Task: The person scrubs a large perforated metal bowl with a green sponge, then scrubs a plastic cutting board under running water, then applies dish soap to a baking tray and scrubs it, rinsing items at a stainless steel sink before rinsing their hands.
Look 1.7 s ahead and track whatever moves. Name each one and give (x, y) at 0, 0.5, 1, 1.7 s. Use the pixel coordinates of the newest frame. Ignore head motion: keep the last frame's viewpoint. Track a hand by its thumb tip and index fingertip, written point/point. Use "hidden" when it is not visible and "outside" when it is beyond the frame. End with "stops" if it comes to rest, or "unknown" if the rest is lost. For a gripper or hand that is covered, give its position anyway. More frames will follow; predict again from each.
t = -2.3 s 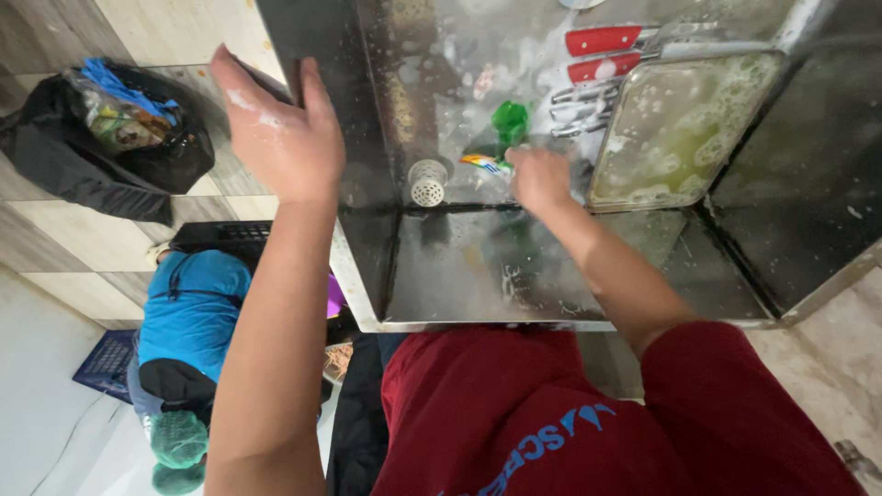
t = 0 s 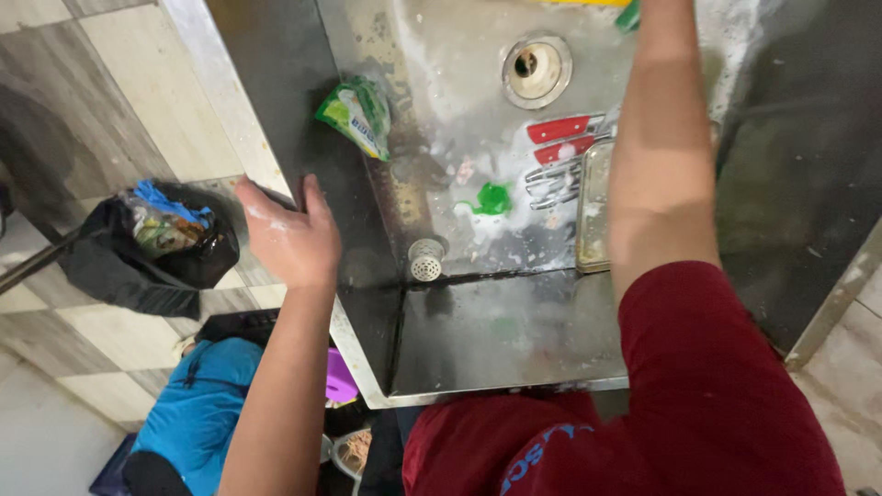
green sponge: (628, 17) (571, 178) (628, 262) (628, 262)
left hand: (312, 181)/(245, 176) (308, 176)/(243, 172) (296, 139)/(215, 128) (797, 330)/(769, 331)
right hand: (541, 8)/outside (577, 89)/(590, 91) (733, 378)/(763, 386) outside

